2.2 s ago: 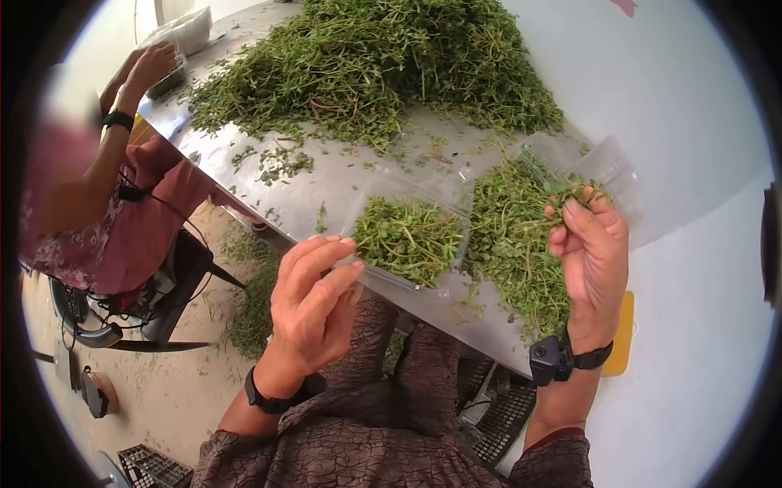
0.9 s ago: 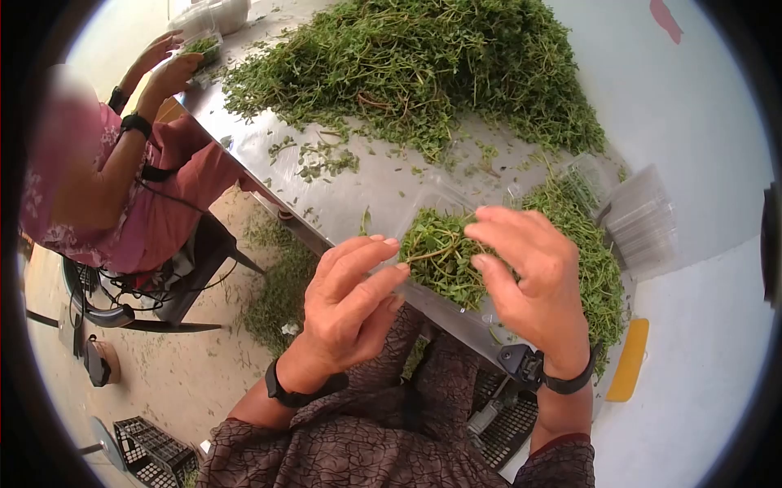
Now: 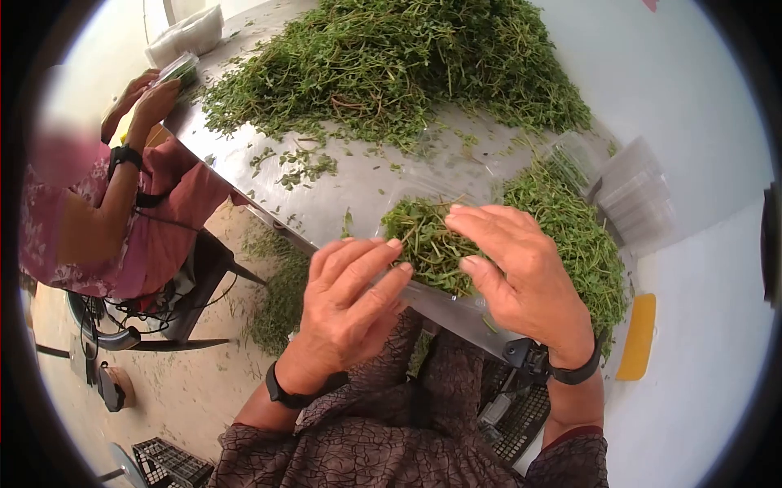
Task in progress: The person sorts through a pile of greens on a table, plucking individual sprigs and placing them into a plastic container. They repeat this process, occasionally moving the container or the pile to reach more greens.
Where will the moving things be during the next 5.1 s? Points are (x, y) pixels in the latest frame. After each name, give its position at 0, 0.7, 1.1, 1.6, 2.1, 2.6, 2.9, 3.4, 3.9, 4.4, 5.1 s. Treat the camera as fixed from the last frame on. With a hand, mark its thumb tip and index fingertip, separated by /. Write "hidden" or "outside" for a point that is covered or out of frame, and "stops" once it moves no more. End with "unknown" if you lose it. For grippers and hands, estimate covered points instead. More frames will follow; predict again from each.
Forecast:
short green sprig: hidden hidden hidden (639, 244) (545, 329) (470, 372) (472, 369) hidden hidden hidden hidden
left hand: (393, 302)/(409, 269) (401, 288)/(400, 257) (372, 298)/(397, 274) (368, 299)/(391, 280) (469, 380)/(484, 343) (467, 380)/(480, 347) (464, 374)/(481, 353) (488, 238)/(503, 222) (471, 253)/(479, 225) (446, 242)/(450, 206) (431, 260)/(444, 225)
right hand: (465, 261)/(456, 222) (579, 266)/(580, 243) (592, 258)/(603, 261) (637, 251)/(636, 252) (546, 333)/(542, 318) (468, 378)/(467, 368) (467, 379)/(473, 377) (479, 395)/(488, 394) (502, 394)/(506, 388) (486, 394)/(488, 390) (523, 362)/(536, 329)

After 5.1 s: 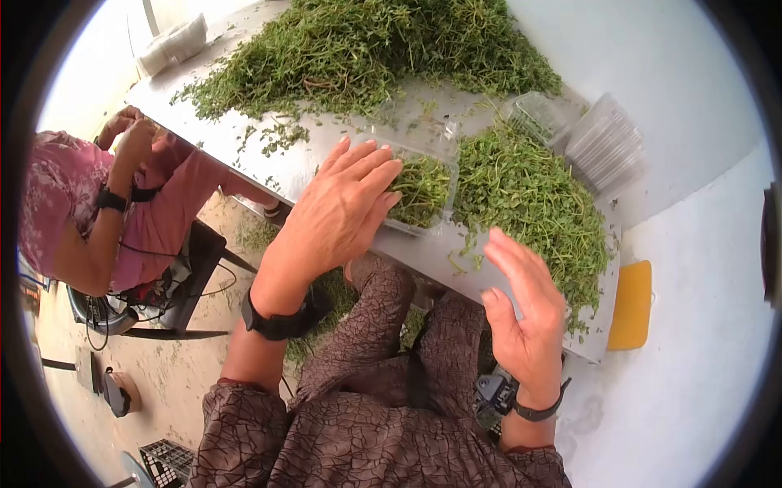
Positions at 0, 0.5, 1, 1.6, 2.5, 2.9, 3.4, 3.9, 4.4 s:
left hand: (386, 196)/(396, 163) (389, 187)/(401, 159) (378, 189)/(392, 154) (402, 215)/(411, 174) (369, 220)/(388, 184) (358, 221)/(377, 191) (358, 222)/(373, 193) (360, 221)/(375, 193) (363, 215)/(381, 189)
right hand: (487, 289)/(492, 249) (422, 209)/(429, 190) (447, 209)/(450, 176) (429, 218)/(434, 197) (545, 201)/(547, 186) (569, 197)/(566, 194) (556, 189)/(558, 191) (549, 192)/(560, 184) (566, 186)/(565, 186)

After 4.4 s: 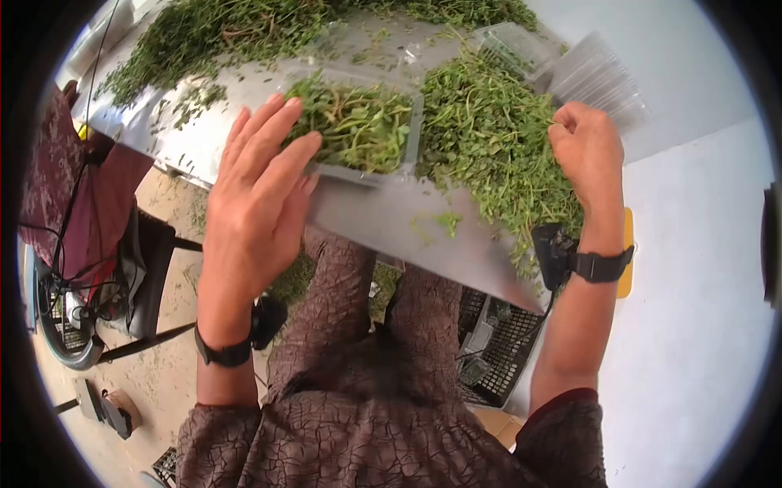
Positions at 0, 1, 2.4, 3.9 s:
handful of leafy green sprigs: hidden (556, 112) (462, 201) (425, 311)
left hand: (293, 184)/(310, 146) (291, 191)/(309, 150) (472, 206)/(492, 176) (462, 337)/(464, 328)
right hand: (560, 130)/(558, 130) (565, 126)/(564, 126) (464, 256)/(487, 208) (531, 305)/(544, 301)

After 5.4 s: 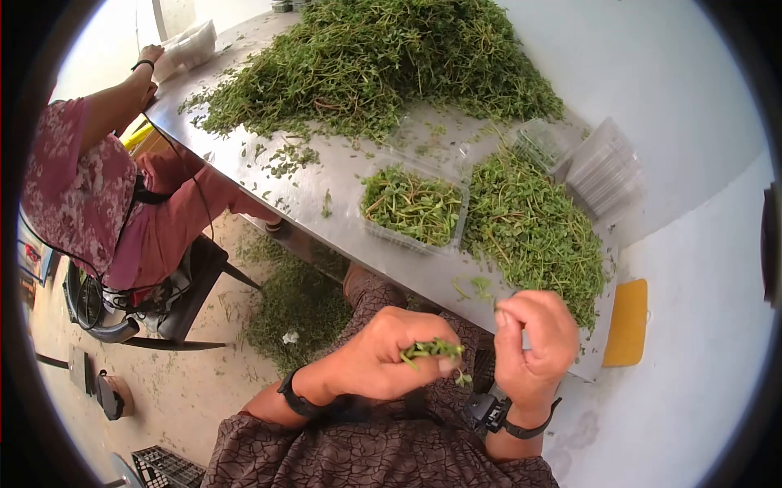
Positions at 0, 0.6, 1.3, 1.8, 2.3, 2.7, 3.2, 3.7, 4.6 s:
handful of leafy green sprigs: (434, 351) (372, 300) (400, 218) (371, 213) (408, 288) (423, 304) (426, 309) (429, 291) (420, 182)
left hand: (448, 362)/(451, 364) (394, 308)/(401, 315) (401, 211)/(404, 189) (359, 182)/(402, 179) (381, 259)/(434, 248) (396, 277)/(452, 267) (395, 268)/(457, 269) (386, 265)/(432, 269) (331, 158)/(364, 130)
right hand: (500, 313)/(505, 305) (457, 215)/(455, 191) (454, 296)/(465, 275) (469, 294)/(474, 278) (443, 329)/(466, 288) (438, 336)/(458, 286) (453, 328)/(454, 302) (469, 305)/(465, 285) (453, 193)/(450, 174)

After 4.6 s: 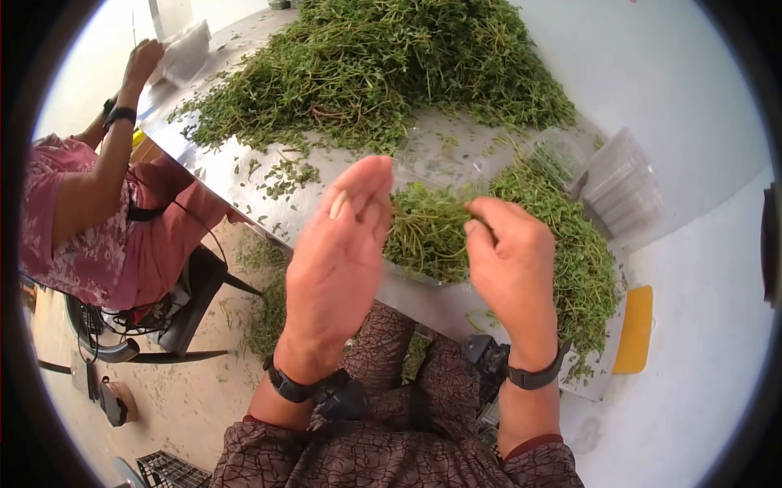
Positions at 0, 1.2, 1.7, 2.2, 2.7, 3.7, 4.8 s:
left hand: (334, 199)/(372, 157) (426, 277)/(427, 222) (382, 296)/(394, 252) (401, 297)/(413, 259) (347, 279)/(352, 237) (420, 267)/(417, 225) (349, 263)/(373, 226)
right hand: (472, 226)/(469, 205) (469, 236)/(455, 211) (505, 277)/(500, 243) (484, 272)/(483, 243) (486, 275)/(486, 245) (453, 236)/(456, 203) (557, 258)/(557, 235)

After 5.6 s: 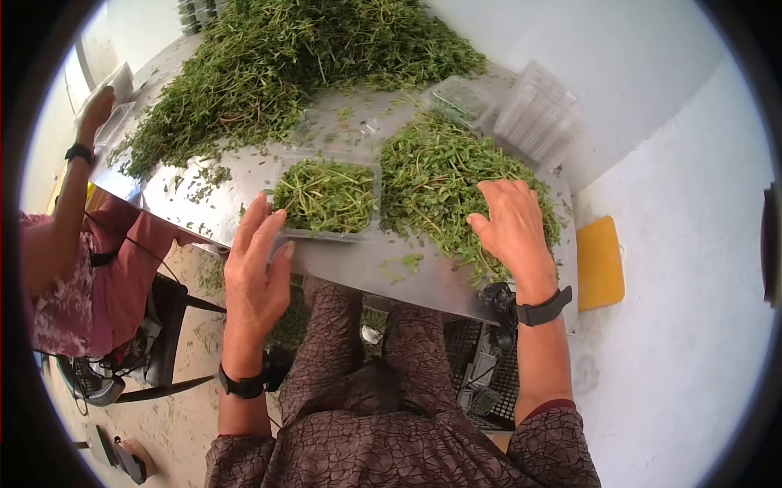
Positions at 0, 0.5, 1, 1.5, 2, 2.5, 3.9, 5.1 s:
leafy green sprig cluster: hidden hidden (498, 166) (510, 147) (403, 238) (386, 223) (310, 193) (310, 208)
left hand: (276, 249)/(281, 211) (277, 257)/(282, 222) (280, 259)/(284, 222) (284, 263)/(283, 220) (387, 292)/(394, 231) (369, 282)/(382, 258) (269, 214)/(277, 179) (290, 223)/(295, 180)
right hand: (475, 215)/(486, 205) (492, 191)/(494, 194) (502, 166)/(501, 175) (525, 145)/(515, 141) (426, 230)/(413, 222) (399, 227)/(401, 224) (343, 224)/(340, 190) (329, 220)/(320, 191)

